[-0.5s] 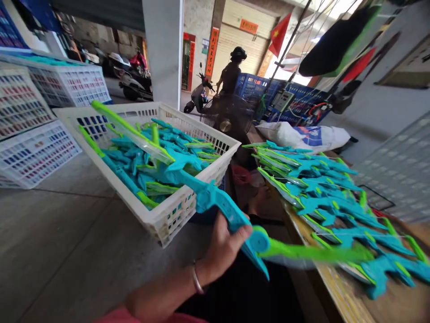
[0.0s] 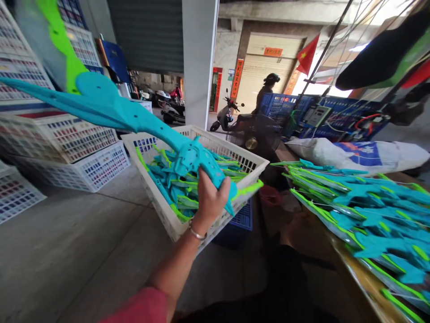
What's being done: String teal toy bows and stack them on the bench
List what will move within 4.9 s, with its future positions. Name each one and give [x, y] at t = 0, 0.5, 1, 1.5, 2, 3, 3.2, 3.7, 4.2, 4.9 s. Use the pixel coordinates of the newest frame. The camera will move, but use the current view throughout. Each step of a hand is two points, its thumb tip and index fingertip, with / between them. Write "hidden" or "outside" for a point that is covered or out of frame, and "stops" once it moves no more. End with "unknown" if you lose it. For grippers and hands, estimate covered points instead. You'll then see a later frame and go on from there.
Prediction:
teal toy bow with green limbs: [188, 157] [327, 258] [353, 313] outside outside outside outside outside outside outside
left hand: [228, 179]/[217, 170] [312, 308]/[318, 287] outside/[321, 312] outside outside outside outside outside outside unknown

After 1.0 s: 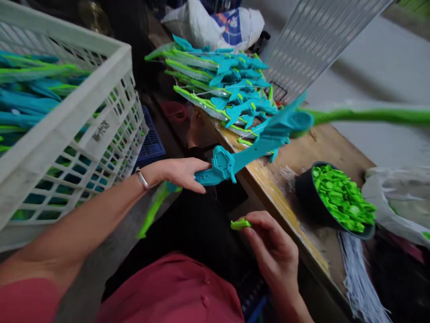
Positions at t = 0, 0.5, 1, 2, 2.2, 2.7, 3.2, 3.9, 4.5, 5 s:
teal toy bow with green limbs: [220, 167] [206, 209] [203, 209] [202, 210] [204, 211] [205, 213] [207, 218] [201, 223] [196, 227] [189, 234]
small green plastic cap: [240, 224] [216, 219] [209, 212] [204, 213] [206, 213] [208, 216] [211, 224] hidden hidden hidden
small green plastic cap: hidden hidden hidden hidden hidden hidden hidden hidden [349, 197] [234, 217]
left hand: [204, 191]/[204, 182] [197, 207]/[194, 216] [198, 203]/[189, 210] [195, 220]/[188, 209] [205, 217]/[195, 210] [205, 220]/[195, 212] [205, 228]/[199, 216] unknown
right hand: [247, 229]/[246, 222] [222, 219]/[222, 220] [216, 208]/[215, 213] [207, 210]/[210, 199] [210, 212]/[209, 207] [207, 213]/[211, 202] [208, 222]/[215, 215] [331, 186]/[332, 191] [343, 185]/[340, 191] [242, 217]/[234, 213]

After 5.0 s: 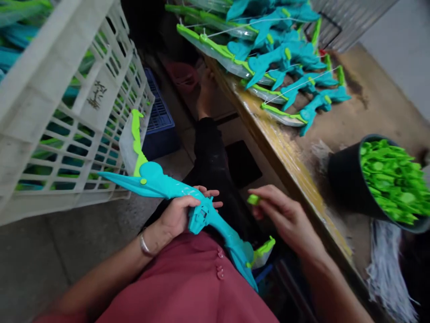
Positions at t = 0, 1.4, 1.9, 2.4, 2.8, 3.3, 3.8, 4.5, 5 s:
teal toy bow with green limbs: [201, 213] [200, 214] [201, 213] [205, 205] [215, 219] [211, 228] [198, 188] [225, 199] [216, 200]
small green plastic cap: hidden hidden hidden hidden hidden hidden [196, 191] [226, 197] [218, 199]
small green plastic cap: [253, 199] [203, 220] [205, 216] [209, 204] [216, 209] hidden hidden hidden hidden
white bow string: hidden hidden hidden hidden hidden hidden hidden [388, 243] [367, 225]
left hand: [200, 202]/[206, 190] [205, 213]/[209, 199] [203, 214]/[208, 196] [203, 203]/[205, 191] [208, 233]/[212, 207] [210, 235]/[211, 221] [199, 185]/[195, 177] [223, 202]/[224, 196] [211, 187]/[217, 192]
right hand: [263, 200]/[253, 194] [202, 228]/[203, 214] [205, 224]/[204, 216] [199, 221]/[206, 202] [205, 237]/[218, 225] [201, 248]/[223, 232] [424, 199]/[404, 196] [388, 229]/[394, 244] unknown

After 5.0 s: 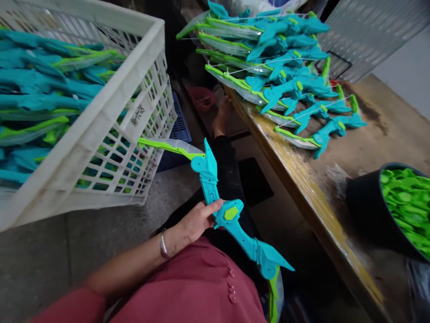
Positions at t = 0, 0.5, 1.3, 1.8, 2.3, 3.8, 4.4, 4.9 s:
teal toy bow with green limbs: [228, 214] [232, 223] [258, 240] [240, 167] [186, 245] [176, 236] [203, 233] [245, 234]
small green plastic cap: [230, 214] [230, 227] [244, 241] [227, 180] [184, 252] hidden hidden [243, 240]
small green plastic cap: hidden hidden [269, 234] [258, 161] hidden hidden hidden hidden
white bow string: [394, 261] [353, 224] [308, 186] [373, 214] hidden [286, 193] hidden hidden
left hand: [225, 200]/[229, 206] [229, 206]/[232, 206] [256, 213]/[261, 205] [257, 113]/[295, 83] [209, 246]/[209, 232] [199, 237]/[198, 226] [220, 241]/[222, 221] [151, 203]/[149, 198]

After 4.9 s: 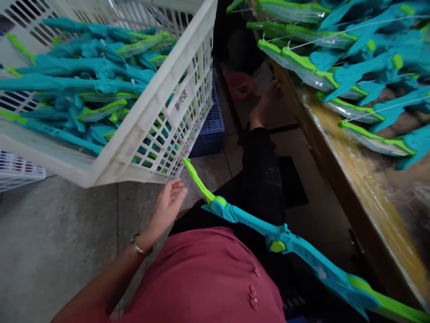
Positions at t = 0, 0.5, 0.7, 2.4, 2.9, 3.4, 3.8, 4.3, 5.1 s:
teal toy bow with green limbs: [281, 240] [295, 255] [295, 270] [314, 276] [269, 265] [260, 256] [254, 254] [249, 252] [245, 252]
white bow string: hidden [334, 223] [263, 198] [359, 286] hidden [415, 309] [350, 274] [362, 285] [349, 273]
left hand: [186, 186]/[184, 181] [195, 159]/[218, 176] [192, 177]/[225, 199] [197, 187]/[218, 208] [215, 170]/[231, 163] [223, 163]/[223, 169] [225, 170]/[228, 174] [228, 167]/[222, 178] [226, 169]/[219, 183]

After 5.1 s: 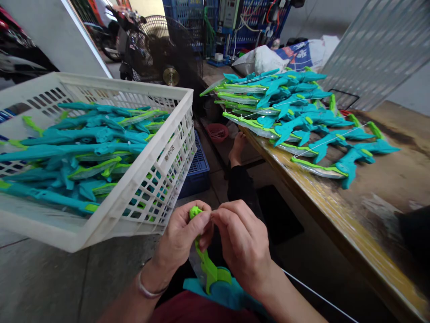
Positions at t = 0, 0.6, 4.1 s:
teal toy bow with green limbs: [245, 303] [245, 303] [293, 88]
white bow string: [302, 284] [296, 275] [275, 72]
left hand: [209, 211]/[206, 224] [208, 206]/[205, 223] [108, 220]/[116, 200]
right hand: [220, 219]/[210, 220] [219, 217]/[213, 219] [220, 183]/[222, 174]

